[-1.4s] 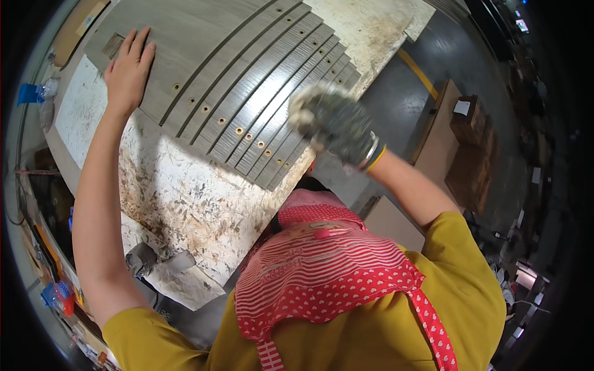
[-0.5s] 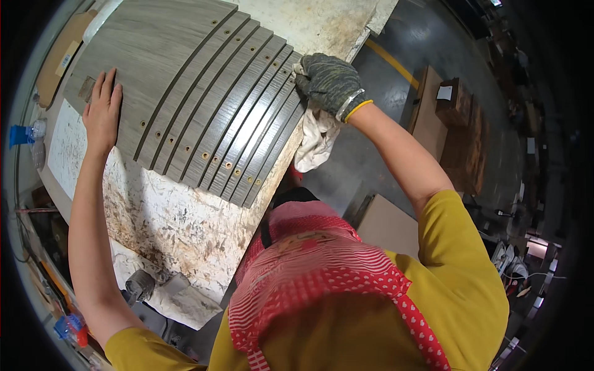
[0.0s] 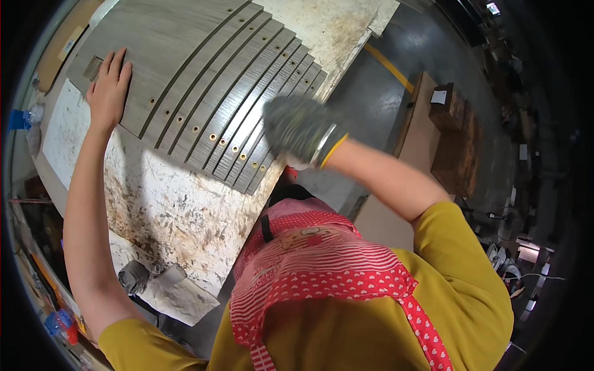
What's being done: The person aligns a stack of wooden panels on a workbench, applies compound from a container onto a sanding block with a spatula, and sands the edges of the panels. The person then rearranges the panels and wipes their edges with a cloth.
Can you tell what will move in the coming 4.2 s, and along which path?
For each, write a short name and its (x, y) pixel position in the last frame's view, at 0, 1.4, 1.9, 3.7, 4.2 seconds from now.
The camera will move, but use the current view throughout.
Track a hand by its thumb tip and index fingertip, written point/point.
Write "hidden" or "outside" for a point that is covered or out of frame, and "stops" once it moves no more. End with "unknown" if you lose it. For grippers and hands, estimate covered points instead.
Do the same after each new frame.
stained white cloth: (293, 160) (285, 102) (332, 108) (275, 175) (306, 113)
right hand: (282, 144)/(280, 127) (292, 120)/(292, 104) (334, 61)/(338, 53) (268, 183)/(257, 182) (300, 115)/(302, 112)

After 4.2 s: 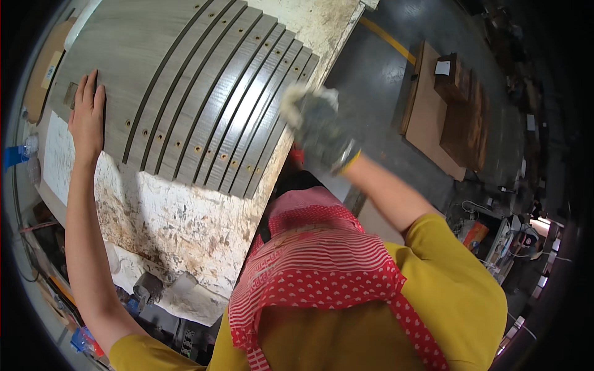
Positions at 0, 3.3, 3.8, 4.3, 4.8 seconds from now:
stained white cloth: (297, 102) (219, 198) (203, 202) (238, 178) (271, 180)
right hand: (290, 105)/(293, 101) (200, 221)/(193, 203) (214, 213)/(203, 196) (266, 176)/(249, 157) (331, 206)/(300, 161)

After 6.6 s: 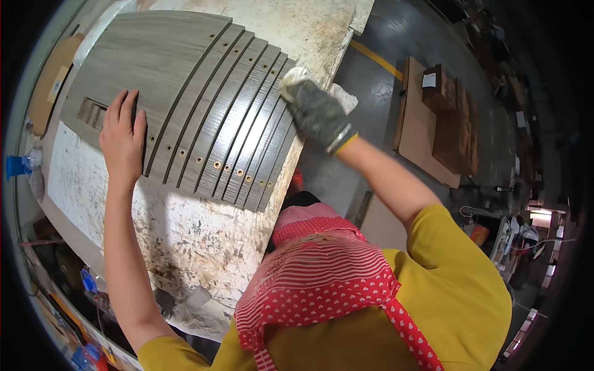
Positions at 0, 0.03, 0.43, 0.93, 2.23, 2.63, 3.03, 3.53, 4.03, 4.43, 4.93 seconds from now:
stained white cloth: (302, 83) (297, 89) (270, 136) (289, 98) (296, 181) (252, 200) (250, 223) (228, 187) (232, 199) (282, 221) (285, 219)
right hand: (294, 102)/(290, 92) (286, 116)/(281, 106) (277, 157)/(262, 144) (286, 137)/(280, 116) (268, 153)/(264, 147) (258, 198)/(257, 187) (257, 227)/(255, 218) (234, 203)/(233, 190) (247, 207)/(233, 202) (201, 191)/(188, 184) (229, 198)/(200, 188)

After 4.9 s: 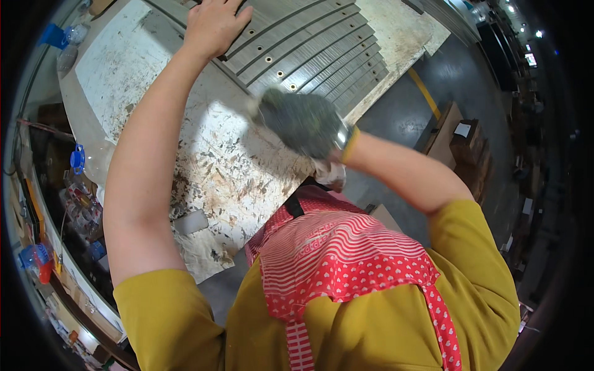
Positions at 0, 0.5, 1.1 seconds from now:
stained white cloth: (325, 171) (293, 158) (381, 112)
right hand: (279, 130)/(255, 108) (299, 144)/(292, 132) (356, 149)/(348, 138)

